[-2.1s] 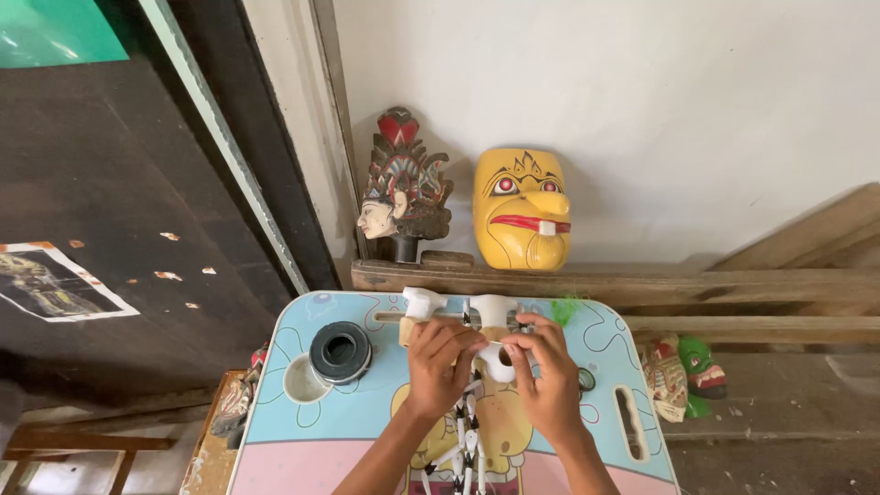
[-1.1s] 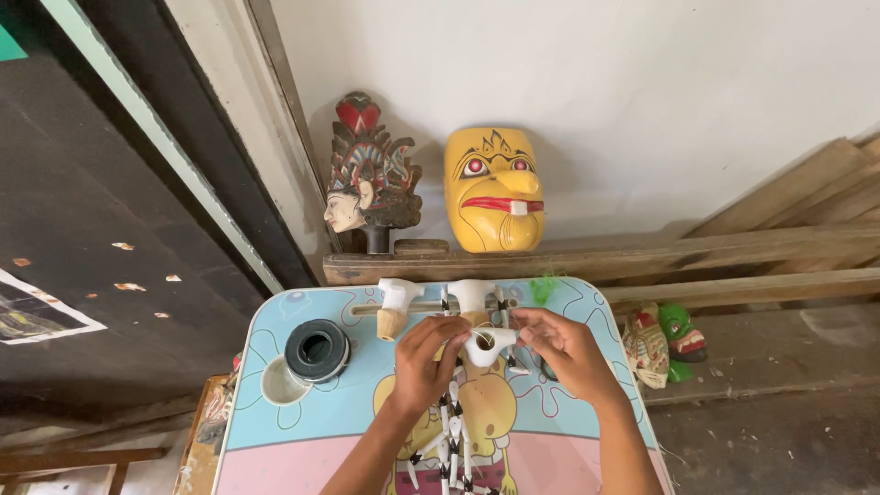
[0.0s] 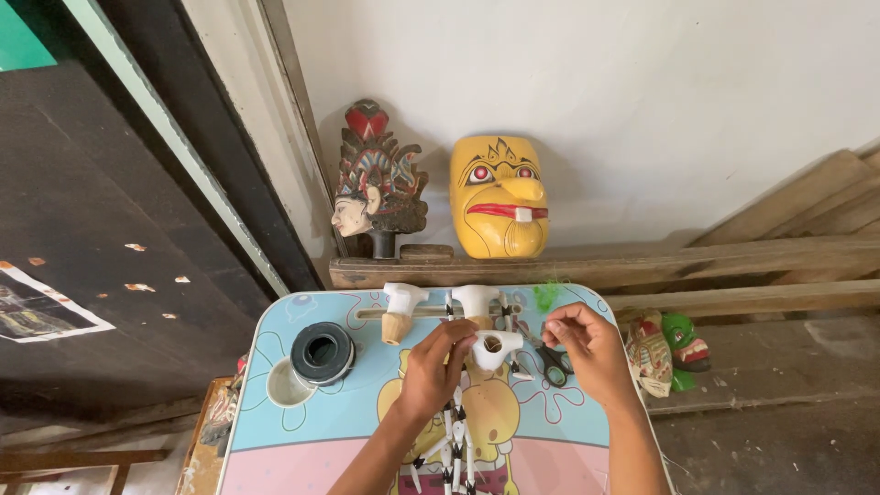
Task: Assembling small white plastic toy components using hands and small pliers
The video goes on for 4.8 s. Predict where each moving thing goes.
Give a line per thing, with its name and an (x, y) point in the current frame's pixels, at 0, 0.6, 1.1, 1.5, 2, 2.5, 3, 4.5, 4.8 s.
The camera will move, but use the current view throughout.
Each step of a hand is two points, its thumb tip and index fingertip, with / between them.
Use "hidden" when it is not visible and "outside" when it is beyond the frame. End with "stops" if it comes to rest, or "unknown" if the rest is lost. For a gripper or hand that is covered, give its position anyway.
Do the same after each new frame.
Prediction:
white and tan puppet torso: (494, 351) (479, 349) (479, 363) (479, 375) (478, 384) (473, 390) (473, 389) (476, 383) (476, 382)
thin white string: (516, 334) (516, 324) (526, 331) (507, 325) (491, 344) (491, 345) (490, 346) (487, 331) (493, 330)
left hand: (467, 339)/(473, 333) (453, 330)/(462, 324) (458, 325)/(463, 325) (475, 338)/(473, 328) (485, 351)/(490, 345) (488, 352)/(484, 346) (485, 348)/(488, 343) (483, 337)/(484, 332) (482, 338)/(483, 334)
right hand: (554, 323)/(549, 326) (579, 309)/(575, 312) (591, 305)/(588, 303) (540, 323)/(536, 323) (499, 345)/(495, 344) (505, 343)/(499, 345) (500, 342)/(496, 341) (494, 331)/(492, 325) (505, 331)/(507, 324)

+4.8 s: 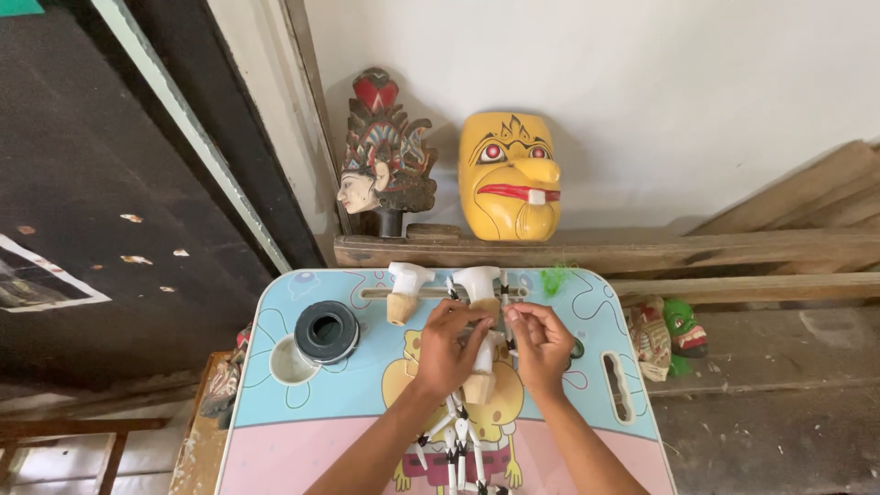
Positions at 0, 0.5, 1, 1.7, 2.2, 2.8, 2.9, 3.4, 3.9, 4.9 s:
white jointed puppet arm: hidden hidden hidden (453, 384) (488, 357) (503, 349) (512, 365) stops
left hand: (490, 321)/(490, 317) (486, 318)/(485, 311) (440, 342)/(440, 347) (447, 392)/(436, 380) (490, 359)/(493, 347) (511, 353)/(504, 340) (524, 363)/(516, 349) (521, 345)/(514, 333) (511, 343)/(506, 333) (494, 325)/(497, 314)

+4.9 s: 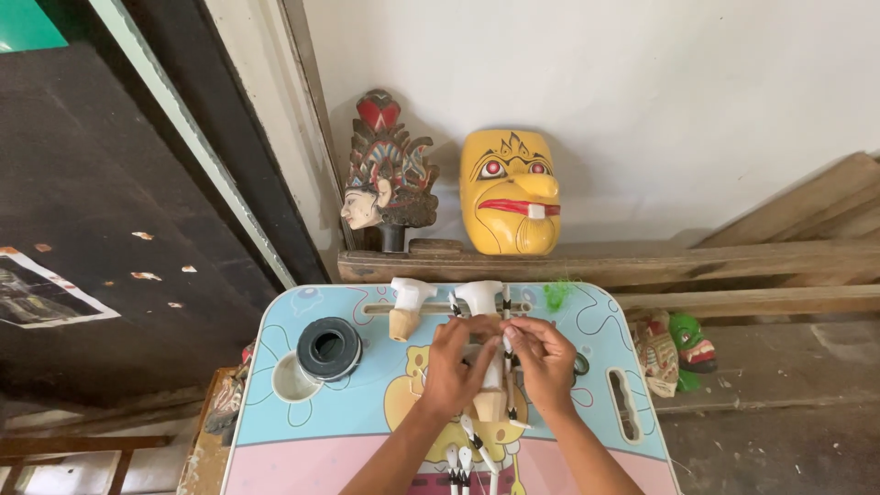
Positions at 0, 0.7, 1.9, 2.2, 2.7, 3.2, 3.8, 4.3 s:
white jointed puppet arm: (509, 378) (511, 376) (525, 401) (527, 408) (526, 405) (525, 405) (523, 404) (515, 390)
left hand: (496, 340)/(498, 329) (493, 333)/(498, 324) (491, 334)/(496, 330) (493, 336)/(504, 329) (495, 331)/(498, 336) (493, 334)/(500, 329) (494, 332)/(498, 327) (507, 346)/(512, 342)
right hand: (508, 333)/(510, 323) (508, 330)/(506, 319) (509, 333)/(500, 317) (496, 337)/(490, 322) (507, 326)/(498, 323) (503, 329)/(496, 327) (503, 330)/(501, 323) (516, 360)/(518, 308)

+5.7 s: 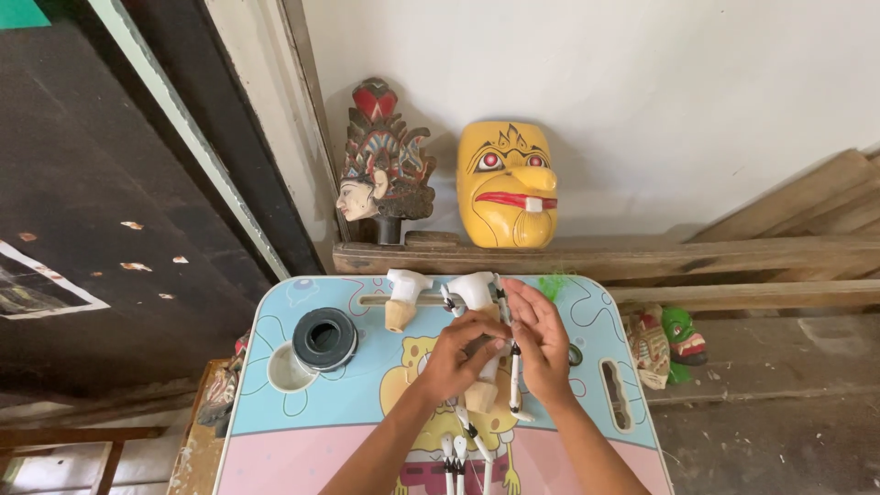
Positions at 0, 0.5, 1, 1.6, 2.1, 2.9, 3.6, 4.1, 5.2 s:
white jointed puppet arm: (516, 371) (513, 366) (513, 347) (509, 337) (514, 331) stops
left hand: (504, 341)/(511, 340) (507, 342)/(510, 339) (486, 319)/(490, 316) (488, 322)/(494, 322) stops
right hand: (513, 326)/(523, 284) (507, 322)/(519, 281) (517, 311)/(511, 304) (491, 326)/(487, 311) (500, 320)/(493, 320) (494, 326)/(489, 319) stops

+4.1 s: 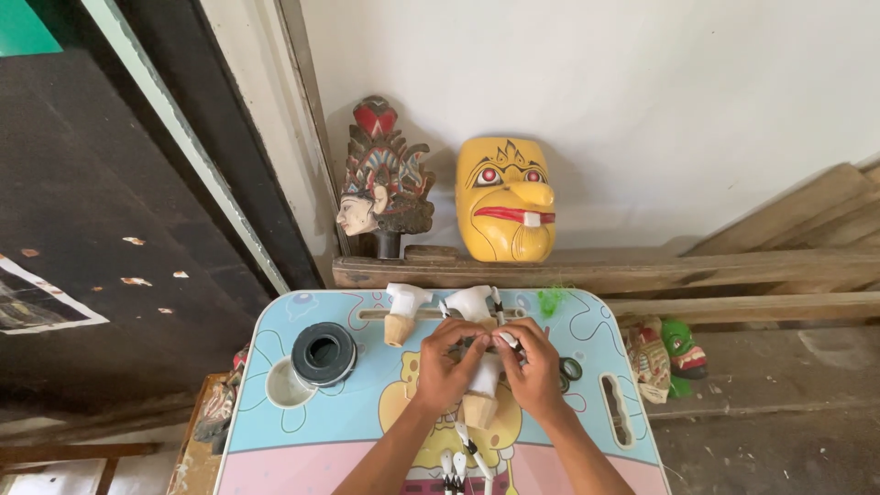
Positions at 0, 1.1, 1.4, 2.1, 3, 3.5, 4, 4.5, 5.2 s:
white jointed puppet arm: (512, 342) (510, 342) (509, 342) (509, 363) (508, 374) stops

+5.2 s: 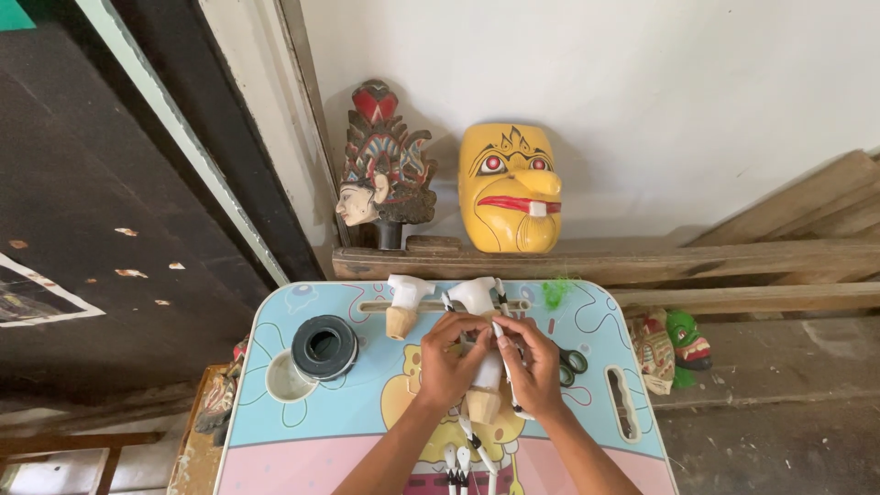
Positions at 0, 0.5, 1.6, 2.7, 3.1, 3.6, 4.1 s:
white jointed puppet arm: (509, 370) (507, 372) (517, 376) (530, 386) (529, 393) (524, 384) (524, 392)
thin white string: hidden hidden (499, 336) (518, 339) (513, 338) (498, 344) (499, 349)
left hand: (490, 331)/(491, 327) (486, 331)/(492, 326) (500, 339)/(502, 325) (504, 358)/(507, 346) (504, 350)/(512, 351) (493, 347)/(501, 350) (496, 349)/(502, 349)
right hand: (501, 338)/(493, 319) (495, 342)/(501, 322) (508, 332)/(501, 331) (555, 282)/(547, 294) (528, 294)/(523, 311) (534, 324)/(527, 336) (519, 356)/(529, 368)

